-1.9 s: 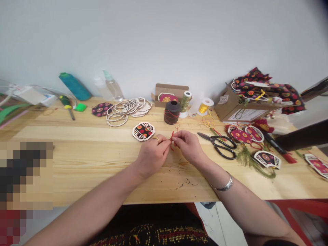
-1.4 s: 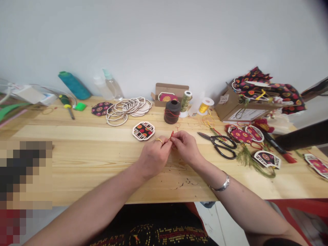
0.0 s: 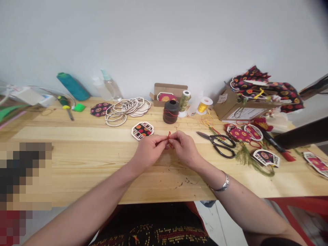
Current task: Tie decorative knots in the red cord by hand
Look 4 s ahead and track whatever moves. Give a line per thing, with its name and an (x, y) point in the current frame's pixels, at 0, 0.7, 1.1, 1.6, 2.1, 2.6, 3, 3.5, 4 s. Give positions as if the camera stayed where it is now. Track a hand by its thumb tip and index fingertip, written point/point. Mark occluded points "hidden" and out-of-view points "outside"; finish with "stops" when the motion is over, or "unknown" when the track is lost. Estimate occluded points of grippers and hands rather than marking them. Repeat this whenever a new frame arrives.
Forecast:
left hand: (168, 141)/(173, 138) (169, 140)/(170, 143) (168, 137)/(168, 143) (170, 139)/(168, 143) (170, 138)/(170, 140) (169, 137)/(168, 138) stops
right hand: (171, 140)/(168, 141) (171, 138)/(170, 141) (170, 138)/(170, 140) (170, 138)/(170, 140) (171, 134)/(169, 137) (170, 136)/(171, 139) (170, 137)/(168, 140) (169, 145)/(165, 143) (173, 134)/(171, 132)

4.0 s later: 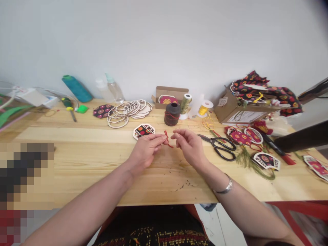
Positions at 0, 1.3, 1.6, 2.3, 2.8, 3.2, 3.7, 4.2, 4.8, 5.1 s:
left hand: (169, 137)/(169, 138) (170, 139)/(170, 142) (171, 140)/(170, 144) (172, 142)/(171, 145) (171, 141)/(173, 143) (171, 139)/(172, 141) (170, 144)/(174, 144) (169, 145)/(175, 143) (169, 142)/(171, 137) (170, 145)/(173, 137)
right hand: (174, 136)/(173, 135) (169, 140)/(169, 139) (172, 137)/(173, 143) (171, 140)/(169, 142) (174, 140)/(172, 142) (175, 138)/(173, 142) (174, 138)/(174, 142) (173, 138)/(173, 145) (173, 140)/(170, 144) (173, 141)/(169, 144)

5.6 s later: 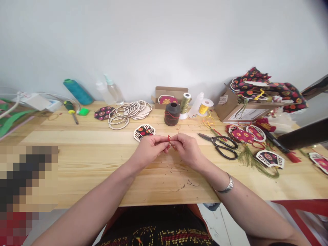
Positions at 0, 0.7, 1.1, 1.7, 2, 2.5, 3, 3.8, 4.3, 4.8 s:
left hand: (170, 144)/(174, 141) (171, 144)/(172, 145) (170, 140)/(169, 141) stops
right hand: (173, 142)/(169, 145) (172, 140)/(171, 144) (172, 140)/(170, 144) (171, 142)/(168, 145) (170, 146)/(168, 149) (173, 136)/(172, 132) (172, 138)/(171, 141) (173, 135)/(171, 141) (167, 142)/(165, 142) (171, 138)/(171, 141)

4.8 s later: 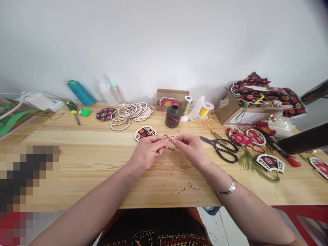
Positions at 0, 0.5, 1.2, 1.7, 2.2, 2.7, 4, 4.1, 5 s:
left hand: (170, 140)/(171, 141) (171, 141)/(171, 143) (171, 140)/(171, 142) (171, 140)/(171, 142) (172, 142)/(171, 147) (174, 145)/(172, 151) (173, 143)/(172, 148) (173, 143)/(172, 147) (169, 141)/(170, 141)
right hand: (172, 140)/(172, 143) (174, 138)/(174, 140) (173, 144)/(171, 145) (173, 149)/(170, 151) (172, 138)/(169, 144) (171, 142)/(173, 145) (175, 142)/(172, 145) (175, 141)/(173, 143) (177, 139)/(173, 142)

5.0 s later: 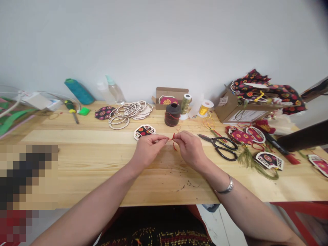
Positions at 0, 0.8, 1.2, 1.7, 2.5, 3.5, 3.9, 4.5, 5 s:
left hand: (168, 139)/(169, 139) (171, 142)/(171, 142) (168, 144)/(173, 143) (168, 144)/(172, 143) (171, 141)/(174, 143) (170, 144)/(170, 147) (168, 144)/(171, 147) stops

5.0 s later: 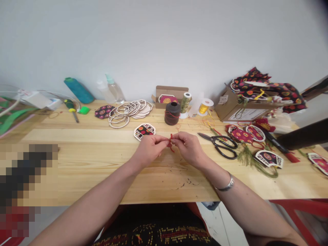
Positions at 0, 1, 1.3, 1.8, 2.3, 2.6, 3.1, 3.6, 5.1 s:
left hand: (170, 141)/(173, 145) (171, 140)/(172, 141) (170, 140)/(171, 142) (171, 139)/(172, 142) (171, 138)/(170, 142) (170, 137)/(170, 141) (169, 136)/(170, 138) (169, 137)/(169, 140) (171, 141)/(168, 150)
right hand: (173, 140)/(171, 144) (172, 137)/(169, 144) (169, 143)/(167, 141) (172, 141)/(165, 142) (171, 141)/(165, 142) (171, 141)/(169, 145) (172, 139)/(171, 142) (170, 146)/(167, 145) (174, 141)/(169, 143)

